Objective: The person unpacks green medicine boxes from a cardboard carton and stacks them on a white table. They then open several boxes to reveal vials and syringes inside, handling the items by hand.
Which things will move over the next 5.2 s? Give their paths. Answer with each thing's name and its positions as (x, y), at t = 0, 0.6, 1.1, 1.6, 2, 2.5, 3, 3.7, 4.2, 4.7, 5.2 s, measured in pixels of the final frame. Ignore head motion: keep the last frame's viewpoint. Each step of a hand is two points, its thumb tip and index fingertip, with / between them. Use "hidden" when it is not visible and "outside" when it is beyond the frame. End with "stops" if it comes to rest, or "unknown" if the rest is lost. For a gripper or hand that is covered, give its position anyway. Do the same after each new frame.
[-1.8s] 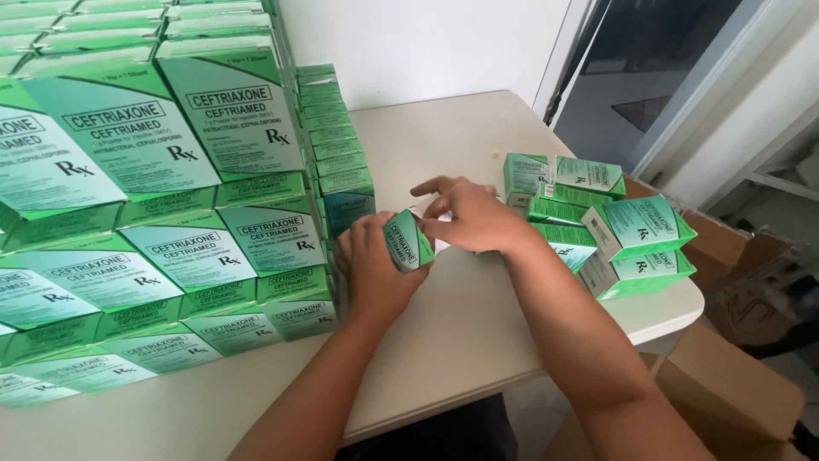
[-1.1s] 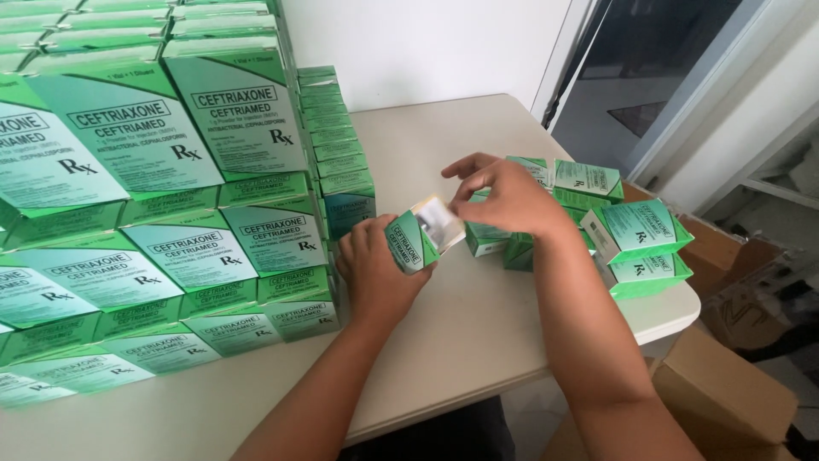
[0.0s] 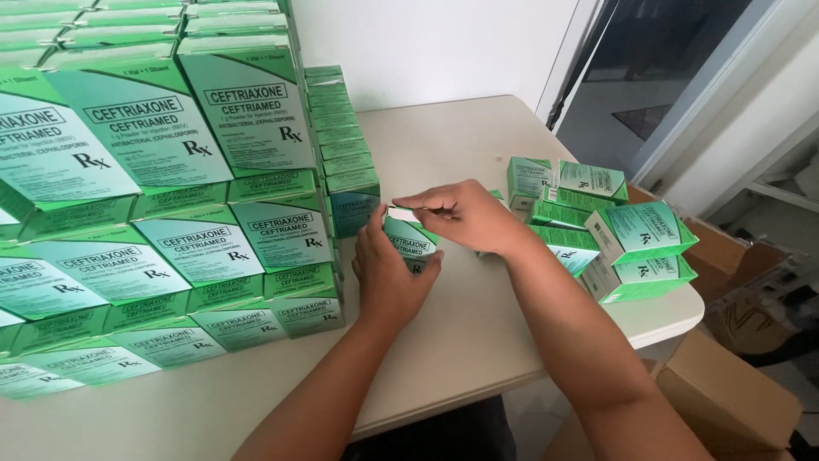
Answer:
green Ceftriaxone box: (409, 238) (405, 236) (408, 239) (406, 230) (366, 206) (368, 207) (362, 210) stops
green Ceftriaxone box: (495, 197) (495, 197) (495, 197) (495, 197) (495, 197) (490, 215) (439, 202) (436, 229) (445, 236) (442, 243) (436, 236)
left hand: (440, 259)/(381, 206) (436, 255)/(374, 202) (434, 259)/(378, 201) (428, 251)/(364, 195) (426, 263)/(382, 209) (409, 260)/(380, 213) (423, 248)/(410, 212) (453, 265)/(402, 220) (458, 272)/(412, 205) (444, 276)/(418, 207) (449, 267)/(405, 202)
right hand: (423, 219)/(400, 202) (418, 221)/(414, 215) (404, 218)/(403, 209) (416, 247)/(389, 216) (390, 224)/(379, 207) (468, 232)/(469, 189) (415, 205)/(436, 161) (427, 215)/(437, 208) (439, 229)/(449, 218) (449, 243)/(434, 218) (456, 197)/(423, 167)

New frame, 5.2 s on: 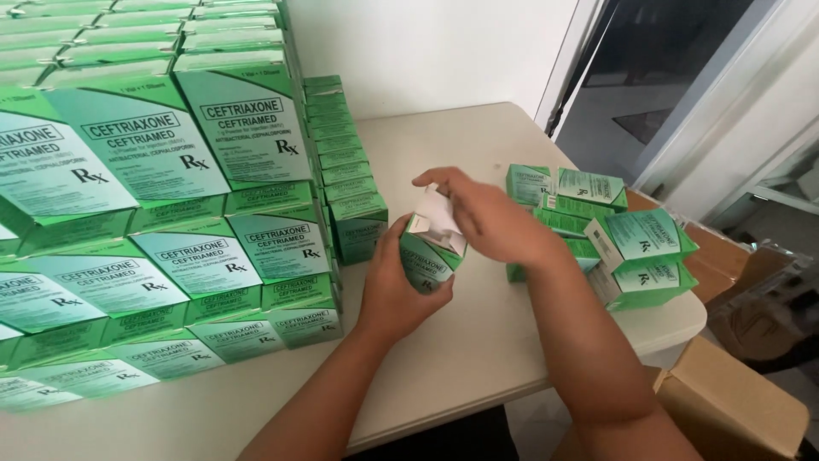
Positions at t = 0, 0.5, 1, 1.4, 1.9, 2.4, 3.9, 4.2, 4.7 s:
white plastic vial tray: hidden hidden hidden (457, 235) (447, 228) (438, 234) hidden hidden hidden
left hand: (448, 281)/(404, 216) (436, 275)/(403, 215) (433, 277)/(403, 216) (443, 280)/(408, 217) (441, 284)/(406, 219) (443, 283)/(397, 214) (425, 282)/(411, 225) (431, 278)/(420, 224) (427, 275)/(431, 228)
right hand: (454, 211)/(421, 183) (439, 243)/(428, 210) (435, 247)/(428, 242) (441, 252)/(442, 243) (461, 216)/(469, 216) (449, 231)/(447, 224) (434, 232)/(427, 233) (441, 264)/(432, 253) (434, 279)/(431, 273)

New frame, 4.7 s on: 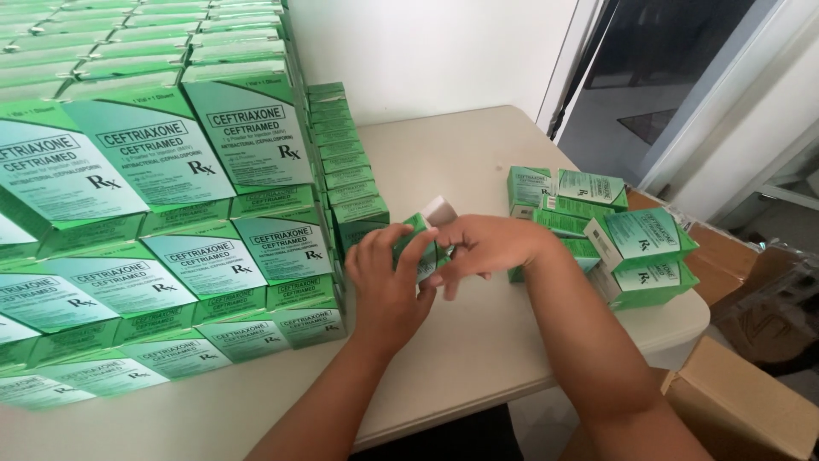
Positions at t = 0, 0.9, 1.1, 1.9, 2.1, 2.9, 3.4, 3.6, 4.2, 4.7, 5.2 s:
green Ceftriaxone box: (424, 250) (427, 260) (426, 259) (418, 253) (422, 253) (433, 272) (421, 279) (419, 278) (428, 272) (416, 272) (426, 276)
white plastic vial tray: hidden (465, 247) (462, 251) hidden hidden (469, 245) (463, 241) (461, 242) (465, 226) (430, 213) (448, 232)
left hand: (428, 277)/(430, 231) (426, 290)/(415, 225) (424, 290)/(414, 224) (424, 284)/(424, 232) (426, 285)/(426, 231) (434, 300)/(426, 240) (429, 310)/(411, 260) (433, 303)/(405, 260) (437, 294)/(415, 230) (433, 293)/(396, 224) (437, 294)/(405, 220)
right hand: (434, 281)/(432, 276) (452, 239)/(455, 230) (449, 236)/(442, 232) (430, 282)/(433, 282) (431, 282)/(424, 277) (465, 229)/(477, 228) (471, 243)/(472, 220) (473, 247)/(471, 219) (457, 245)/(481, 204) (426, 226)/(449, 177) (446, 248)/(453, 195)

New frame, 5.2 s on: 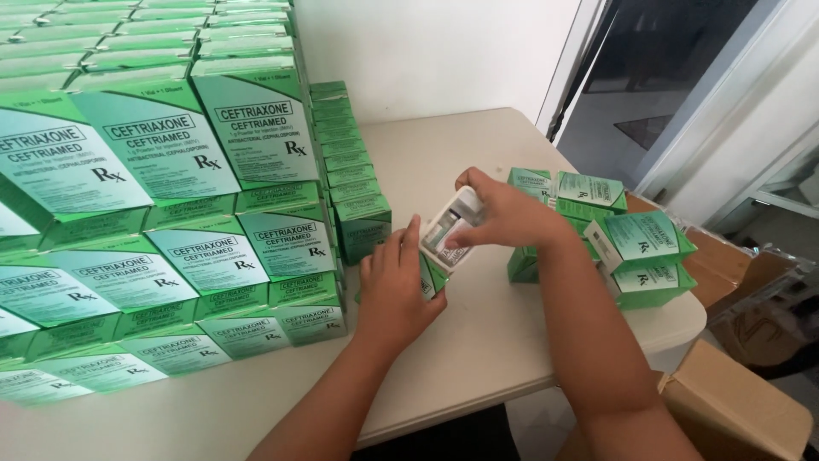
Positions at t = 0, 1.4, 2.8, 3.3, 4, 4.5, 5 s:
green Ceftriaxone box: (430, 271) (416, 259) (370, 233) (365, 246) stops
green Ceftriaxone box: (526, 264) (526, 264) (535, 262) (493, 257) (432, 266) (437, 264) (440, 276)
left hand: (440, 291)/(410, 216) (446, 269)/(383, 218) (388, 269)/(367, 219) (464, 298)/(434, 221) (456, 289)/(407, 222) (451, 292)/(400, 209) (455, 301)/(410, 213)
right hand: (450, 245)/(458, 193) (433, 242)/(400, 209) (518, 278)/(502, 213) (490, 240)/(479, 214) (441, 273)/(441, 251) (447, 230)/(432, 211) (449, 261)/(440, 251)

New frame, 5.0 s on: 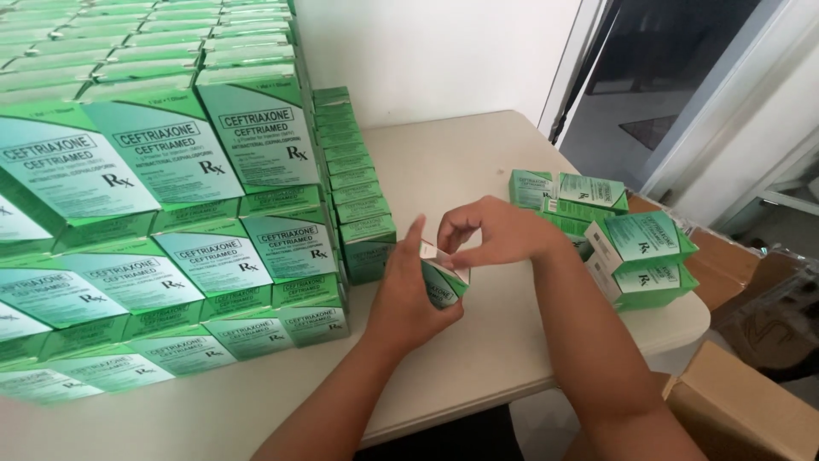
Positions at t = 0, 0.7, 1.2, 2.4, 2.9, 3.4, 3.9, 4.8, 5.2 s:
green Ceftriaxone box: (443, 277) (436, 276) (436, 273) (437, 270) (433, 266) (433, 267) (440, 270) (430, 269) (425, 266)
white plastic vial tray: hidden hidden hidden (461, 209) (438, 234) hidden hidden hidden hidden
left hand: (458, 301)/(413, 214) (449, 303)/(405, 219) (458, 293)/(407, 231) (456, 291)/(415, 229) (459, 292)/(401, 219) (468, 293)/(392, 217) (468, 296)/(417, 243) (460, 287)/(401, 236) (455, 286)/(397, 233)
right hand: (452, 261)/(443, 251) (465, 283)/(420, 245) (452, 266)/(446, 260) (469, 207)/(459, 179) (444, 247)/(429, 208) (456, 241)/(432, 226) (449, 250)/(423, 216) (445, 257)/(443, 249) (436, 255)/(433, 247)

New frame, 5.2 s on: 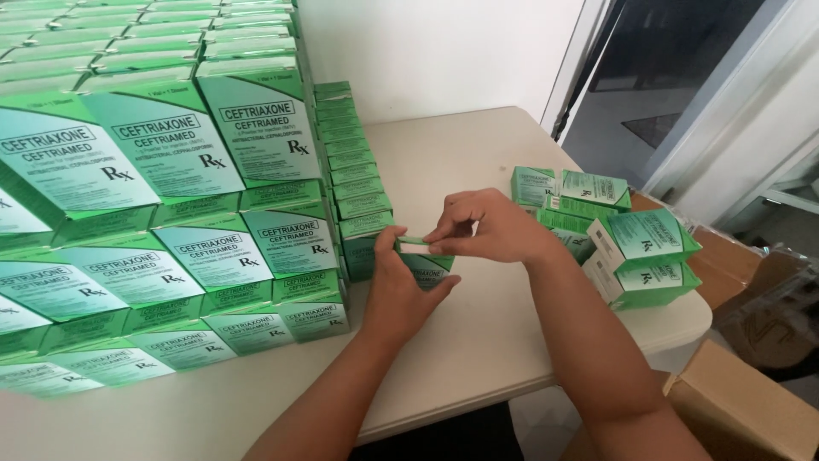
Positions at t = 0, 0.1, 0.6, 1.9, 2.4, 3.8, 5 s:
green Ceftriaxone box: (426, 262) (428, 265) (432, 269) (364, 254) (371, 264) stops
green Ceftriaxone box: (567, 233) (567, 233) (567, 233) (504, 225) (436, 204) (453, 289) (463, 285)
left hand: (456, 283)/(398, 230) (456, 284)/(401, 229) (441, 280)/(427, 248) (397, 271)/(400, 232) (447, 266)/(386, 195) (480, 334)/(467, 274) (468, 320)/(442, 247)
right hand: (437, 252)/(434, 244) (441, 258)/(439, 250) (448, 272)/(428, 256) (496, 218)/(485, 197) (463, 214)/(445, 172) (481, 292)/(452, 263) (484, 281)/(447, 238)

